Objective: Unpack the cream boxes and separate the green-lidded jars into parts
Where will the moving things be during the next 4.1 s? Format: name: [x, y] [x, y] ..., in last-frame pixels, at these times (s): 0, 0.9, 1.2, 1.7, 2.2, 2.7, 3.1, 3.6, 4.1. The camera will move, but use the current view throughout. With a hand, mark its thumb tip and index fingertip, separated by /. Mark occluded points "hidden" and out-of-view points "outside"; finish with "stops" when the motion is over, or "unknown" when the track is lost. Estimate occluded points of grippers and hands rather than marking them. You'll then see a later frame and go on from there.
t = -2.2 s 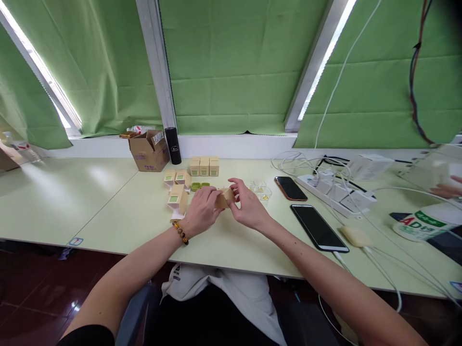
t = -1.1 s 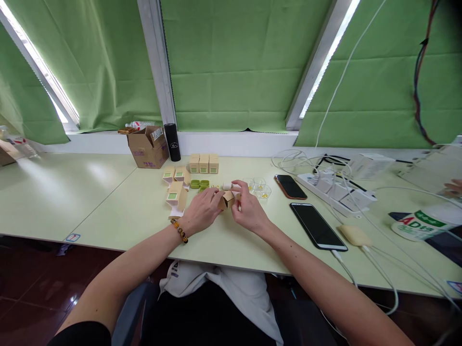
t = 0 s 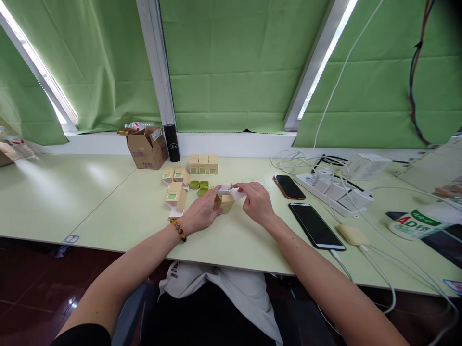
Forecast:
tan cream box with green label: [225, 201] [225, 204] [223, 204] [222, 202] [221, 195] [212, 182] [204, 177] [216, 183] [226, 189]
green jar lid: hidden hidden hidden [226, 200] [241, 186] [230, 200] [228, 204] stops
clear plastic jar body: hidden hidden hidden hidden [236, 191] [228, 205] [227, 209] stops
left hand: [223, 209]/[223, 187] [227, 216]/[227, 190] [226, 218]/[226, 198] [224, 214]/[220, 203] [220, 208]/[220, 195] [215, 190]/[211, 179] [201, 182]/[211, 175] [208, 184]/[207, 178] [222, 201]/[220, 183]
right hand: [246, 196]/[233, 188] [230, 200]/[231, 203] [231, 203]/[229, 206] [233, 197]/[230, 200] [247, 182]/[247, 183] [235, 196]/[233, 197] [233, 195]/[232, 194] [230, 194]/[228, 191] [232, 189]/[228, 189]

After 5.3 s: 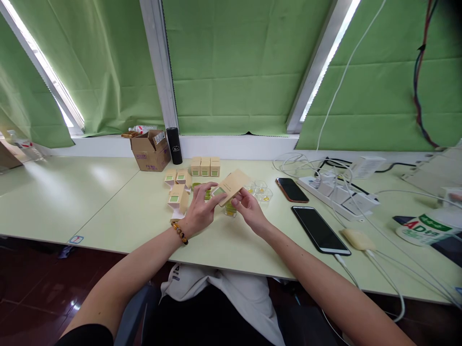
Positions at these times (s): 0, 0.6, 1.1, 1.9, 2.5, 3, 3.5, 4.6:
tan cream box with green label: [229, 188] [233, 189] [232, 189] [230, 189] [233, 187] [230, 189] [229, 191] [226, 197]
left hand: [213, 202]/[226, 196] [221, 202]/[219, 184] [221, 202]/[219, 186] [222, 206]/[218, 187] [222, 203]/[220, 187] [217, 199]/[218, 185] [227, 207]/[217, 183] [220, 199]/[217, 196]
right hand: [231, 198]/[227, 188] [234, 196]/[235, 189] [232, 196]/[233, 188] [232, 197]/[231, 188] [239, 191]/[236, 188] [234, 192]/[233, 185] [235, 191]/[234, 187] [234, 201]/[237, 193]

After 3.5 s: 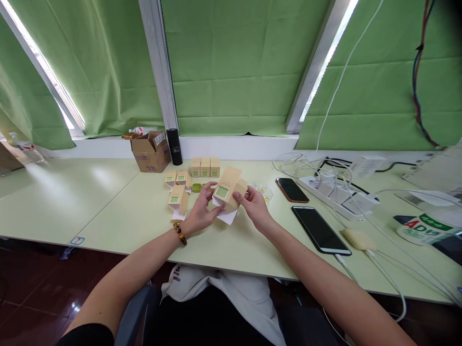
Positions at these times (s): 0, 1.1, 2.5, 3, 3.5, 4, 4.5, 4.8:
tan cream box with green label: [229, 191] [227, 197] [151, 198] [155, 203] [161, 203] [165, 208] [163, 199] [163, 199]
left hand: [227, 207]/[217, 184] [220, 200]/[216, 196] [150, 199]/[143, 192] [158, 204]/[151, 199] [170, 187]/[164, 178] [194, 192]/[189, 180] [189, 192]/[187, 178] [199, 184]/[200, 171]
right hand: [235, 191]/[234, 188] [234, 202]/[237, 194] [241, 193]/[242, 189] [239, 195]/[238, 193] [225, 212]/[220, 209] [227, 210]/[222, 208] [229, 208]/[223, 205] [244, 192]/[240, 191]

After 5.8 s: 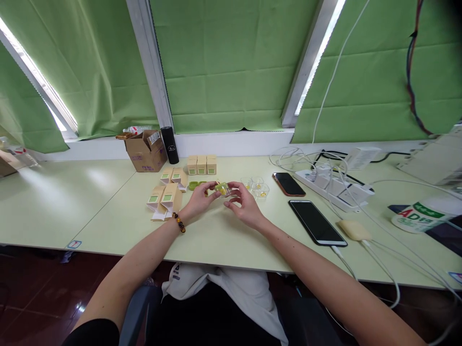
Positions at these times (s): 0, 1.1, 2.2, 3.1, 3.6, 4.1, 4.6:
green jar lid: [222, 188] [233, 183] [223, 192] [207, 184] stops
clear plastic jar body: [227, 191] [233, 191] [229, 192] [232, 189] [244, 176] [249, 186] [248, 187]
pale pink inner jar cup: hidden hidden [228, 193] [214, 185] stops
left hand: [221, 192]/[219, 185] [217, 187]/[219, 190] [219, 189]/[216, 192] [208, 179]/[203, 184] stops
right hand: [224, 202]/[227, 186] [237, 187]/[232, 184] [224, 200]/[231, 182] [229, 197]/[235, 180] [249, 179]/[254, 179] [254, 191]/[253, 193] [254, 192]/[255, 194]

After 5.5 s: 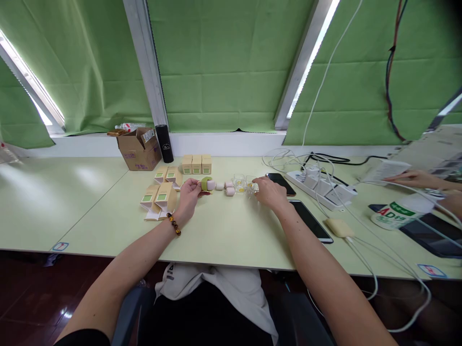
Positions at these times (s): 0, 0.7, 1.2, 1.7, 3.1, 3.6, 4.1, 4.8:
green jar lid: [205, 185] [206, 185] [205, 186] [206, 187] [221, 190] [219, 187] [222, 191] hidden
pale pink inner jar cup: [211, 185] [212, 186] [212, 186] [213, 187] [215, 191] [214, 188] [218, 194] [219, 196]
left hand: [205, 180]/[200, 185] [205, 181]/[200, 185] [205, 182]/[201, 185] [208, 185]/[202, 186] [216, 196]/[218, 186] [216, 192]/[215, 183] [220, 199]/[222, 191] [222, 202]/[220, 197]
right hand: [259, 192]/[253, 184] [254, 189]/[251, 179] [250, 193]/[243, 192] [231, 191]/[229, 182] [220, 196]/[225, 180] [224, 190]/[226, 179] [221, 194]/[216, 187] [221, 195]/[215, 190]

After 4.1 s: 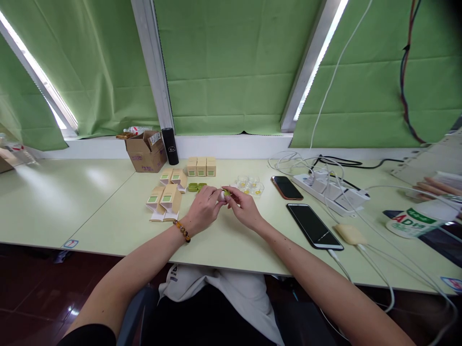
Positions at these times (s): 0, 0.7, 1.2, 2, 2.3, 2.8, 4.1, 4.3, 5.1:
green jar lid: [227, 193] hidden hidden [226, 195] [233, 186] [246, 178] stops
pale pink inner jar cup: [222, 196] [224, 198] [224, 199] [219, 194] [206, 179] [210, 181] [227, 190] [228, 193] hidden
left hand: [224, 202]/[226, 193] [226, 204]/[225, 200] [226, 204]/[223, 202] [220, 198]/[220, 192] [203, 177]/[209, 179] [212, 180]/[210, 178] [229, 197]/[230, 193] [228, 197]/[228, 193] [228, 192]/[231, 183]
right hand: [225, 196]/[221, 189] [226, 197]/[219, 192] [228, 198]/[217, 194] [224, 200]/[220, 190] [233, 190]/[234, 182] [245, 181]/[248, 174] [242, 182]/[245, 175] stops

